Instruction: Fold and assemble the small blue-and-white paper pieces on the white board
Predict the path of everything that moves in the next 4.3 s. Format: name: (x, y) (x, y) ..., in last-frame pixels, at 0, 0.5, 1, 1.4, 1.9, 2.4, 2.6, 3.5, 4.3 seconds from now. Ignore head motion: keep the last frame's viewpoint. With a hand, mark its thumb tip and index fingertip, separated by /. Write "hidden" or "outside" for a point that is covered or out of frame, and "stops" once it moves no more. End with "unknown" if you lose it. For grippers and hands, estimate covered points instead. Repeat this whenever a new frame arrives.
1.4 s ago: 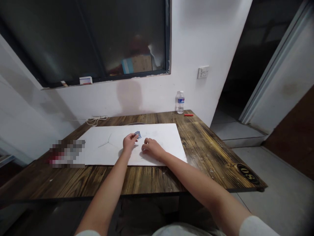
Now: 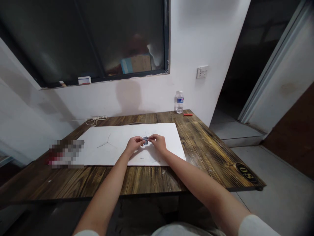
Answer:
small blue-and-white paper piece: hidden hidden hidden (148, 149) (148, 136) (148, 138) (147, 137) hidden hidden
left hand: (147, 141)/(144, 142) (143, 137)/(140, 139) (143, 137)/(141, 139) (143, 137)/(141, 139) (145, 138)/(142, 140) (145, 139)/(143, 141) (146, 139)/(143, 141) (142, 136)/(140, 137) (143, 136)/(140, 138)
right hand: (147, 137)/(148, 139) (148, 154)/(147, 150) (154, 162)/(151, 155) (150, 155)/(150, 152) (150, 136)/(148, 137) (150, 138)/(148, 138) (149, 139)/(147, 139) (155, 144)/(155, 141) (166, 153)/(164, 148)

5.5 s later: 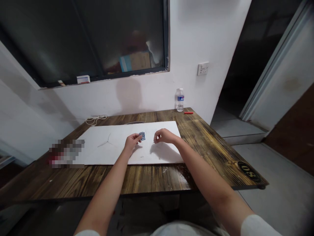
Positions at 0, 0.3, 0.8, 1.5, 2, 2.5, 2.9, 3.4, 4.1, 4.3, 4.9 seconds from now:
small blue-and-white paper piece: (156, 142) (148, 138) (147, 137) hidden hidden hidden hidden hidden hidden hidden hidden
small blue-and-white paper piece: hidden hidden hidden hidden hidden hidden (160, 147) (157, 145) (152, 142) (151, 140) (148, 139)
right hand: (155, 143)/(153, 141) (148, 139)/(147, 138) (148, 138)/(143, 136) (148, 140)/(142, 139) (150, 138)/(149, 138) (164, 150)/(158, 145) (164, 150)/(159, 146) (160, 148)/(157, 145) (152, 144)/(149, 136) (150, 142)/(149, 138) (148, 139)/(147, 139)

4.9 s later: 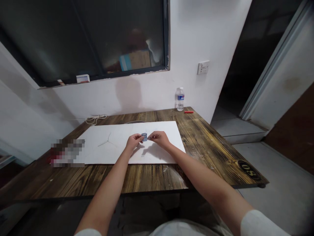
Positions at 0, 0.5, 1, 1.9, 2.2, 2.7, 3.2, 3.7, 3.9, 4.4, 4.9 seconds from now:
small blue-and-white paper piece: hidden hidden hidden hidden hidden hidden hidden hidden hidden (158, 141) (148, 138)
right hand: (148, 139)/(147, 138) (150, 138)/(146, 134) (147, 141)/(143, 135) (156, 131)/(154, 129) (158, 143)/(159, 139) (161, 146)/(159, 142) (161, 146)/(160, 143) (161, 146)/(160, 143) (161, 146)/(160, 143) (159, 144)/(156, 142) (148, 140)/(146, 140)

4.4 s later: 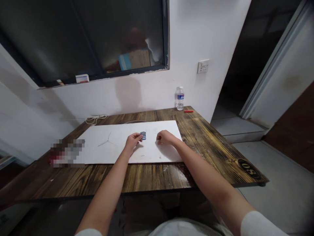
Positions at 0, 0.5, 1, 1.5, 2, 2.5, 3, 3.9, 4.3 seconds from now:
small blue-and-white paper piece: (158, 140) (148, 138) (148, 138) hidden hidden hidden hidden hidden hidden
small blue-and-white paper piece: hidden hidden hidden hidden hidden hidden (155, 138) (152, 138) (146, 138)
right hand: (159, 144)/(156, 141) (148, 139)/(146, 139) (148, 138)/(146, 137) (147, 140)/(148, 135) (157, 129)/(155, 129) (155, 138)/(155, 131) (155, 140)/(155, 135) (156, 137)/(154, 138) (147, 139)/(148, 140)

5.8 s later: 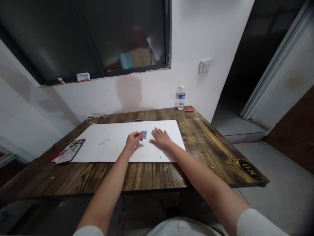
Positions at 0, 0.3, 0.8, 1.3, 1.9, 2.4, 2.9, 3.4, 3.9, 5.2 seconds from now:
left hand: (145, 134)/(142, 135) (144, 134)/(142, 135) (144, 134)/(142, 135) (145, 134)/(142, 135) (144, 134)/(142, 135) (144, 134)/(142, 135) (144, 134)/(142, 135) (144, 134)/(142, 135) (143, 133)/(141, 135) (137, 131)/(137, 132)
right hand: (149, 140)/(152, 131) (149, 139)/(152, 131) (151, 133)/(153, 130) (157, 133)/(155, 134) (157, 135)/(156, 136) (157, 135)/(155, 135) (158, 134)/(157, 136) (154, 132)/(153, 133) (148, 133)/(148, 134) (147, 133)/(150, 134)

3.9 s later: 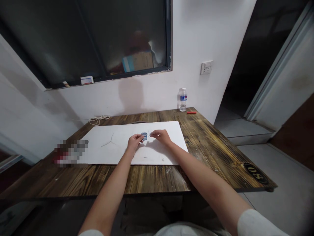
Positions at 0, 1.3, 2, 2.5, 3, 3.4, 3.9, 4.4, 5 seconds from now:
stack of blue-and-white paper pieces: (144, 136) (150, 133) (154, 130) stops
left hand: (146, 135)/(143, 136) (140, 133)/(139, 133) (137, 142)/(137, 140) (137, 144)/(139, 141) (138, 142)/(138, 143) (137, 145)/(138, 147) (138, 143)/(139, 147) (139, 143)/(140, 145) (139, 142)/(140, 143)
right hand: (150, 135)/(150, 135) (149, 134)/(153, 136) (152, 131)/(156, 133) stops

